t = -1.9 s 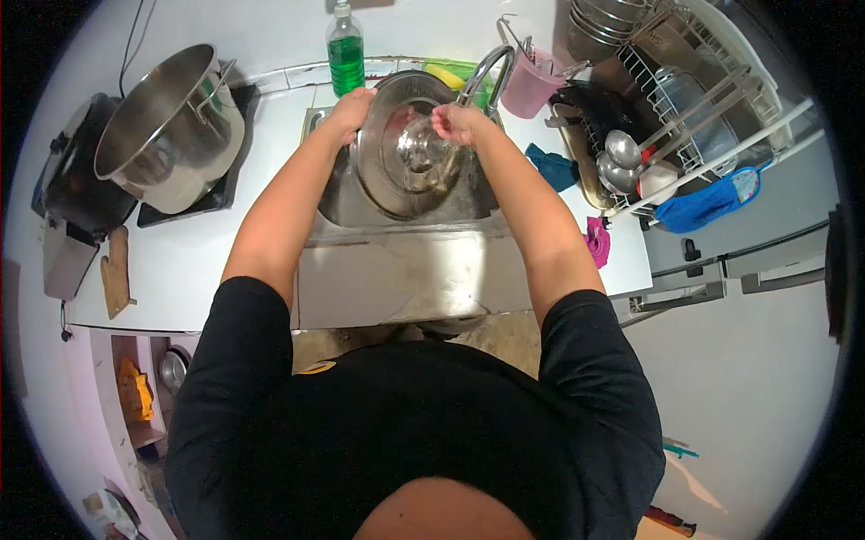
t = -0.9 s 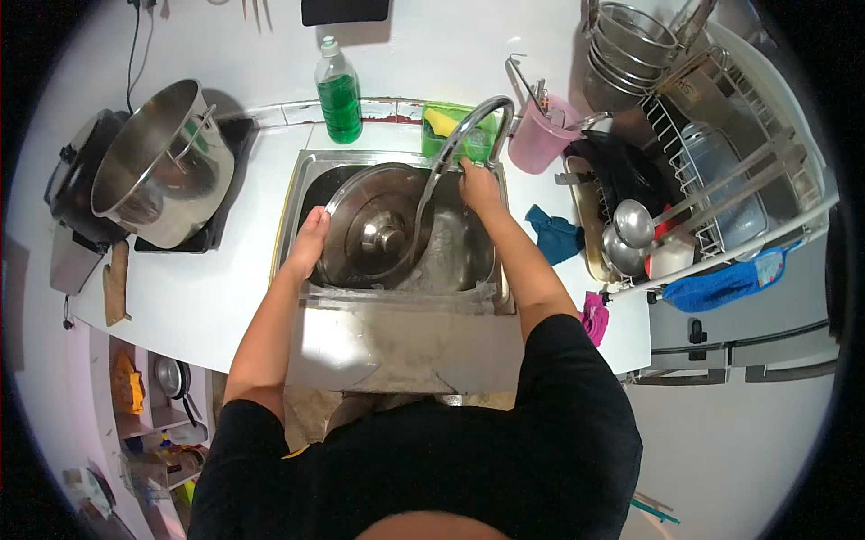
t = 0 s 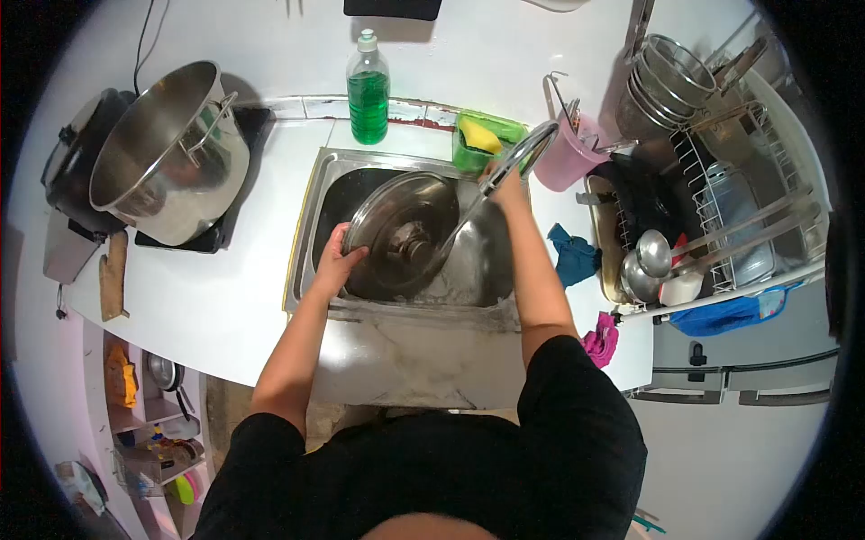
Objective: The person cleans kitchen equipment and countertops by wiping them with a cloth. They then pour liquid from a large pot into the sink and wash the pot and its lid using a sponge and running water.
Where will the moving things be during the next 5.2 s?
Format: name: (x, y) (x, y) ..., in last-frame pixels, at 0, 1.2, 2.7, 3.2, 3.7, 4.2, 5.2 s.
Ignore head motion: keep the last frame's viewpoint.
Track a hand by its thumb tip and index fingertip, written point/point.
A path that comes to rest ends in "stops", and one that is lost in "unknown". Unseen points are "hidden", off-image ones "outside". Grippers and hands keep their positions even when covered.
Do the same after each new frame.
round steel pot lid: (401, 236) (428, 246) (422, 253) (412, 193) (382, 204) (403, 213) (389, 185)
green and yellow sponge: hidden hidden hidden (403, 234) (389, 161) (360, 154) hidden
left hand: (367, 250)/(361, 229) (391, 249)/(399, 234) (404, 242)/(422, 224) (377, 205)/(383, 190) (336, 195)/(347, 210) (322, 206)/(352, 195) (325, 192)/(346, 185)
right hand: (483, 175)/(488, 172) (385, 208)/(395, 208) (445, 167)/(448, 182) (396, 232)/(419, 221) (413, 149)/(413, 125) (348, 177)/(375, 142) (380, 204)/(388, 201)

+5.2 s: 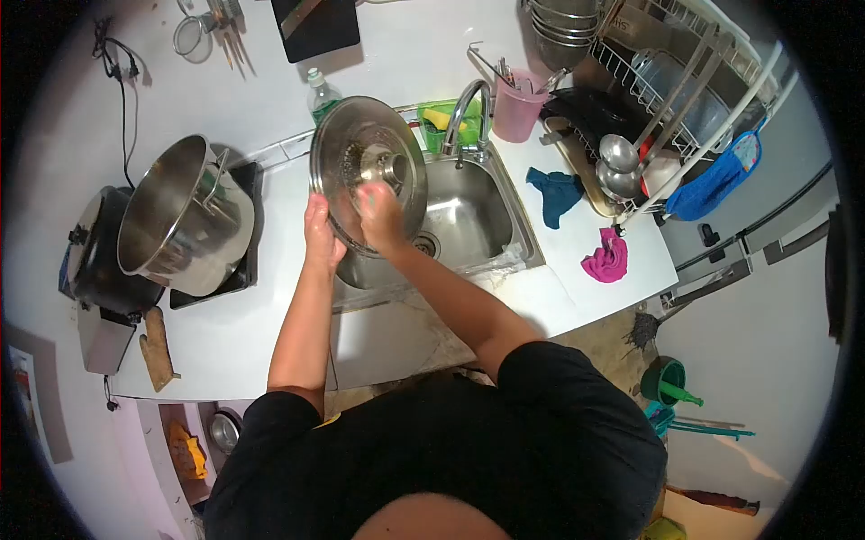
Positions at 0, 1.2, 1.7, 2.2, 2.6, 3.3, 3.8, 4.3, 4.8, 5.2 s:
round steel pot lid: (369, 174) (364, 221) (403, 216) (364, 200) (391, 194) (360, 193) (370, 194) (382, 200) (366, 202) (378, 210)
green and yellow sponge: hidden (464, 248) (347, 204) (412, 145) (397, 164) (374, 197) (365, 183) (397, 157) (432, 89) hidden
left hand: (322, 195)/(337, 186) (275, 209)/(286, 197) (357, 247)/(354, 220) (329, 246)/(319, 211) (318, 209)/(339, 190) (320, 214)/(321, 199) (314, 210)/(318, 199) (314, 223)/(318, 208) (309, 227)/(293, 210) (347, 202)/(342, 178)
right hand: (367, 191)/(373, 188) (445, 224)/(438, 215) (352, 223)/(342, 196) (399, 162)/(413, 136) (352, 241)/(361, 235) (370, 202)/(378, 176) (373, 200)/(370, 190) (398, 174)/(398, 170) (431, 92)/(438, 89) (460, 162)/(459, 165)

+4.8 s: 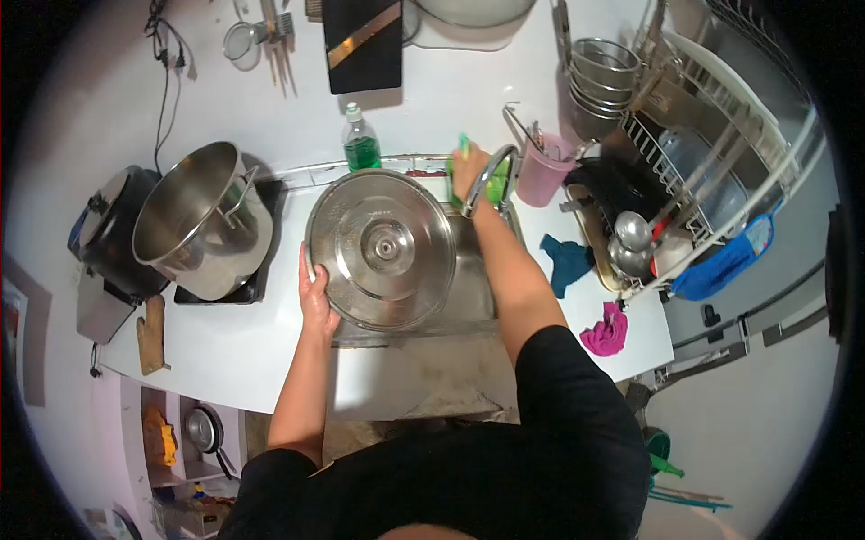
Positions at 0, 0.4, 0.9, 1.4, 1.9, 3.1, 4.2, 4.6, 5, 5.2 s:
round steel pot lid: (383, 250) (393, 259) (437, 284) (438, 287) (440, 282) (425, 244) (420, 246) (412, 277) (422, 260) (403, 236)
left hand: (324, 264)/(311, 242) (364, 245)/(363, 221) (428, 242)/(434, 233) (430, 239)/(440, 242) (426, 243)/(429, 229) (362, 233)/(367, 230) (377, 268)/(375, 283) (364, 247)/(378, 247) (372, 246)/(378, 226) (371, 237)/(377, 208)
right hand: (462, 149)/(469, 147) (479, 219)/(477, 222) (443, 219)/(436, 220) (438, 218)/(430, 222) (455, 214)/(451, 215) (458, 221)/(452, 221) (447, 223)/(461, 208) (447, 297)/(431, 282) (448, 225)/(444, 230) (452, 227)/(448, 231)

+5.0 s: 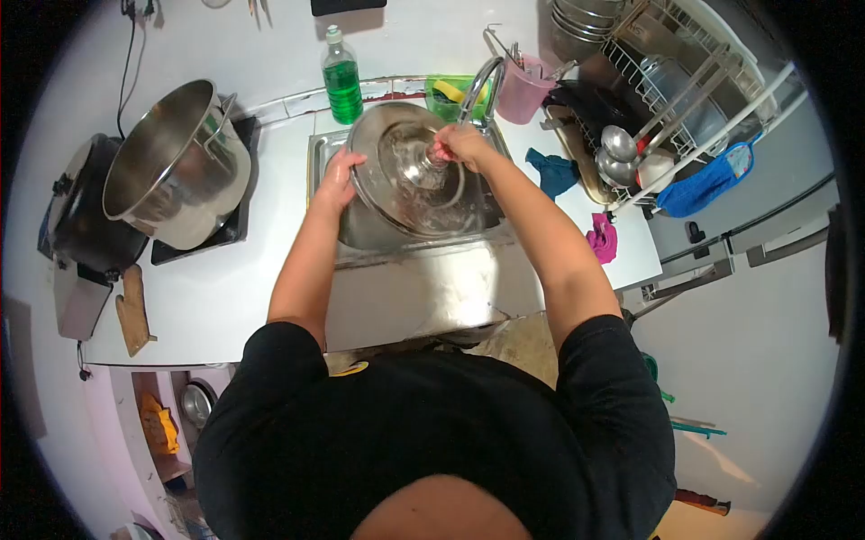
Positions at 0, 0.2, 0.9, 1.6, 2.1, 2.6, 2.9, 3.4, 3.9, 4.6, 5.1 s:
round steel pot lid: (416, 169) (397, 142) (421, 187) (404, 194) (414, 190) (407, 170) (431, 187) (384, 176) (392, 177) (396, 174) (202, 345)
left hand: (364, 157)/(367, 139) (365, 145)/(368, 118) (402, 154)/(404, 155) (392, 149)/(392, 148) (387, 145)/(390, 145) (360, 133)/(369, 137) (411, 146)/(411, 149) (354, 140)/(359, 146) (322, 168)/(327, 176) (298, 197)/(309, 188) (157, 383)/(151, 364)
right hand: (439, 134)/(436, 139) (443, 136)/(439, 140) (430, 123)/(426, 126) (429, 125)/(428, 128) (418, 128)/(411, 129) (436, 143)/(432, 148) (424, 119)/(418, 119) (468, 149)/(460, 137) (457, 159)/(460, 144) (444, 194)/(457, 194) (239, 358)/(227, 358)

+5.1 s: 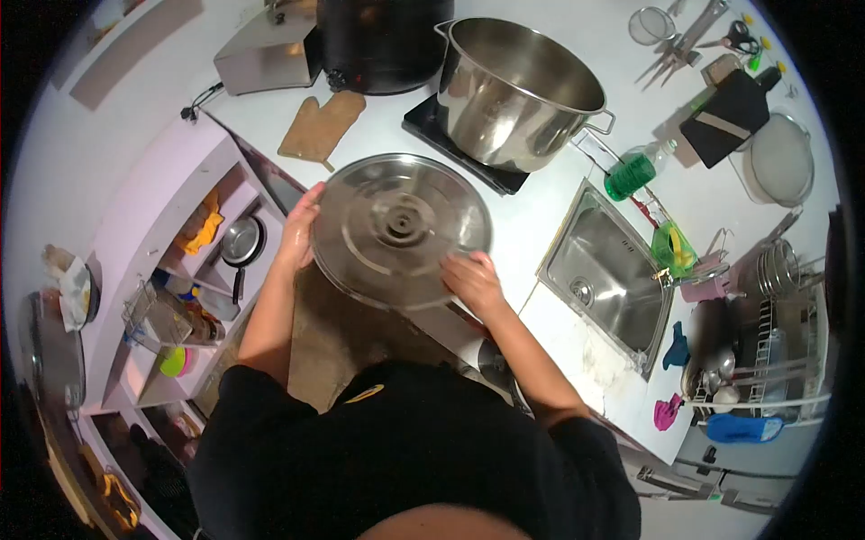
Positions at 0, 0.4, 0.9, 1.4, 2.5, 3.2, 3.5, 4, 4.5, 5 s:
round steel pot lid: (401, 229) (362, 180) (345, 165) stops
large steel stockpot: (518, 94) (518, 94) (517, 96) (595, 169) (637, 261) (631, 264) (629, 265) (634, 269) stops
left hand: (320, 210)/(329, 188) (282, 172)/(284, 157) (271, 162)/(268, 151) (448, 96)/(450, 90) (695, 225)/(690, 234) (689, 212)/(674, 218) (679, 212)/(657, 215) (677, 219)/(661, 226) (672, 215)/(660, 224) (670, 218)/(661, 231)
right hand: (452, 281)/(447, 273) (464, 199)/(451, 189) (611, 115)/(606, 113) (675, 217)/(675, 212) (676, 273)/(670, 278) (644, 281)/(637, 271) (661, 281)/(652, 271) (641, 280)/(644, 280) (689, 230)/(690, 229) (688, 233)/(689, 232)

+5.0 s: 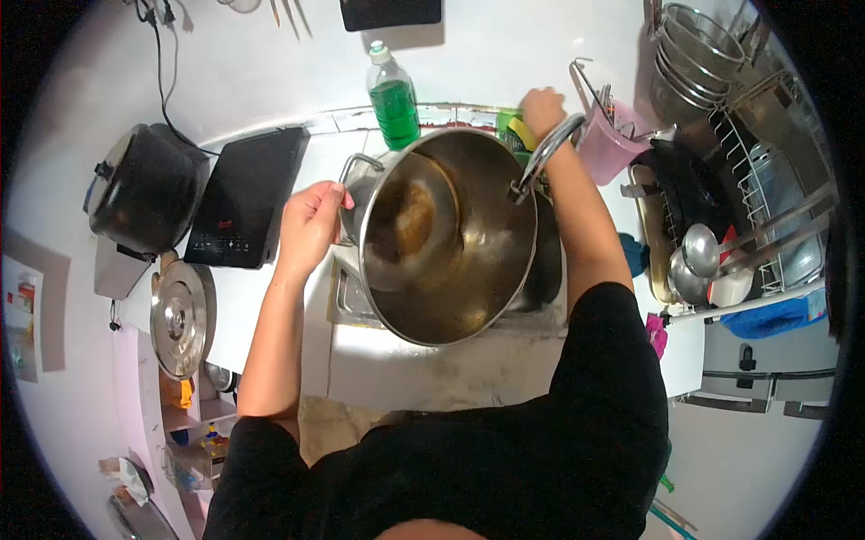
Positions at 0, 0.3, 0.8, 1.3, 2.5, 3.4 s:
large steel stockpot: (441, 235) (440, 238) (426, 260) (425, 263) (424, 269) (450, 277)
green and yellow sponge: hidden hidden (486, 229) (471, 218) hidden hidden
left hand: (339, 185)/(347, 210) (336, 185)/(348, 210) (376, 166)/(388, 180) (375, 181)/(384, 195) (420, 199)/(399, 165) (441, 220)/(415, 186)
right hand: (526, 108)/(530, 105) (541, 109)/(548, 108) (502, 212)/(498, 205) (469, 239)/(462, 221) (441, 299)/(439, 283) (424, 286)/(412, 282)

